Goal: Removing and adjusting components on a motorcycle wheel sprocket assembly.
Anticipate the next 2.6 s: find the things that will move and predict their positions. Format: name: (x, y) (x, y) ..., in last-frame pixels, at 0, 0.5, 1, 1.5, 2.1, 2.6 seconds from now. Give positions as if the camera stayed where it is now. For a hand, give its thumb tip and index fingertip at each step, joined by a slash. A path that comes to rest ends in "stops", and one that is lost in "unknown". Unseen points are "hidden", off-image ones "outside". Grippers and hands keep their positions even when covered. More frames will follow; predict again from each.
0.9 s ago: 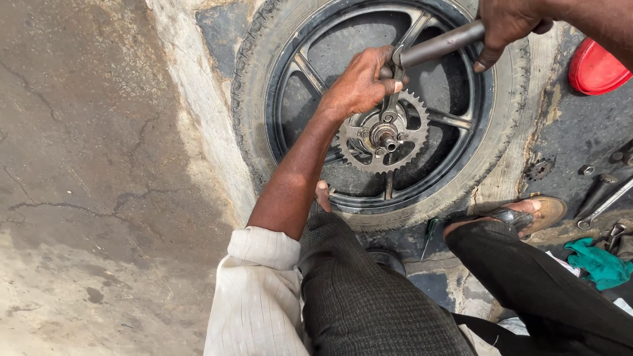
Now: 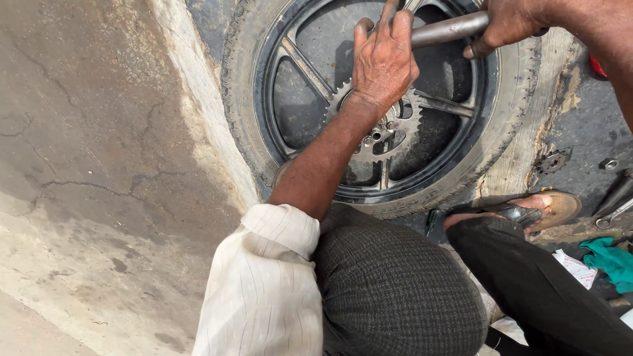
steel pipe: (453, 30) (450, 43) (455, 46) outside (529, 49) (512, 21)
steel combination spanner: hidden hidden hidden (365, 70) (387, 68) (412, 59)
left hand: (396, 42)/(405, 17) (401, 47)/(408, 26) (408, 49)/(415, 30) (368, 21)/(358, 6) (400, 26)/(412, 39) (432, 88)/(405, 74)
right hand: (475, 58)/(499, 33) (468, 71)/(499, 52) (469, 70)/(491, 38) (507, 20)/outside (523, 86)/(553, 58) (528, 60)/(560, 28)

